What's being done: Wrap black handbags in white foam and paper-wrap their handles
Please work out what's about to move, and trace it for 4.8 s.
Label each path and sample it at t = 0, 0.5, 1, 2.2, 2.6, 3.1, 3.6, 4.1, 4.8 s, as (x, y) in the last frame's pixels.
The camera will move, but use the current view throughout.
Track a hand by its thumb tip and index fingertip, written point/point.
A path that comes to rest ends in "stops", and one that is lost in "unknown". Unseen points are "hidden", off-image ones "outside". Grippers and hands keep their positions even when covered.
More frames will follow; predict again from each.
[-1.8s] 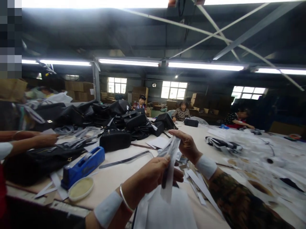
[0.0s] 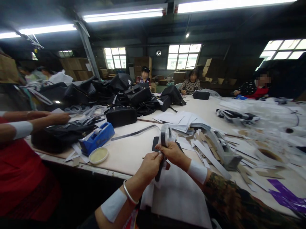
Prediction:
black handbag strap in translucent sleeve: (163, 148) (161, 140) (154, 154) (155, 138) (151, 143) (161, 144) (160, 146) (159, 147) (158, 152)
right hand: (156, 146)/(157, 151) (155, 146)/(155, 152) (164, 153)/(153, 149) (171, 143)/(168, 151) (164, 165)/(165, 169) (161, 152)/(162, 153) (163, 157)/(160, 161) (162, 155)/(168, 165) (161, 160)/(166, 168)

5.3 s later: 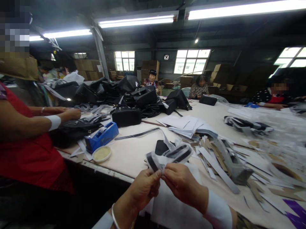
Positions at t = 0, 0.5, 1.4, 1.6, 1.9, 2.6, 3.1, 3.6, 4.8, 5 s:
black handbag strap in translucent sleeve: (155, 163) (158, 172) (163, 171) (160, 170) (161, 170) (166, 171) (171, 170) (173, 172) (174, 169) (175, 170)
left hand: (162, 170)/(157, 180) (161, 183)/(166, 182) (166, 179)/(163, 192) (162, 180)/(162, 190) (163, 191)/(166, 195) (168, 195)/(170, 202) (170, 185)/(169, 191) (172, 198)/(175, 204) (174, 183)/(169, 190) (173, 185)/(170, 195)
right hand: (165, 177)/(166, 183) (157, 186)/(158, 185) (168, 185)/(164, 188) (164, 183)/(169, 190) (158, 182)/(163, 189) (171, 179)/(171, 196) (167, 191)/(162, 194) (174, 186)/(170, 195) (169, 188)/(164, 188) (173, 194)/(167, 193)

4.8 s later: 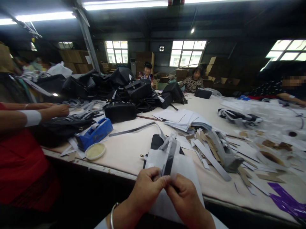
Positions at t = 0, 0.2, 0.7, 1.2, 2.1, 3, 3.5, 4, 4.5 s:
black handbag strap in translucent sleeve: (169, 163) (170, 164) (169, 168) (166, 169) (163, 159) (163, 162) (163, 164) stops
small white foam strip: (151, 163) (151, 163) (151, 163) (151, 163) hidden (150, 183) (151, 183) (152, 184) (160, 181)
left hand: (169, 177)/(164, 185) (168, 179)/(165, 189) (172, 193)/(170, 197) (168, 183)/(168, 188) (162, 167)/(161, 173) (149, 187)/(146, 189) unknown
right hand: (164, 183)/(159, 183) (168, 188)/(163, 187) (169, 179)/(174, 190) (168, 185)/(170, 193) (166, 157)/(169, 164) (160, 167)/(163, 175) unknown

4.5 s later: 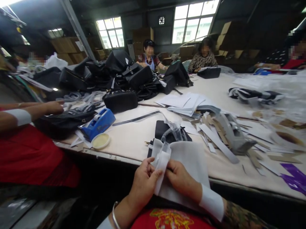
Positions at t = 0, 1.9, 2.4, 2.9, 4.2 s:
brown and white paper strip: hidden hidden (207, 122) (207, 123) (179, 158)
right hand: (164, 172)/(155, 170) (206, 132)/(202, 134) (207, 129)/(207, 132) (210, 124)/(209, 128) (189, 153)/(180, 142)

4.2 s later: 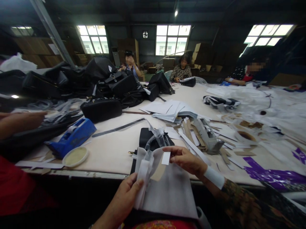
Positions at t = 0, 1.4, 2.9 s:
brown and white paper strip: (162, 167) (179, 182) (152, 180)
left hand: (144, 178)/(147, 175) (143, 179)/(147, 176) (141, 180)/(139, 169)
right hand: (170, 161)/(162, 150) (162, 155)/(160, 154) (152, 183)/(154, 190)

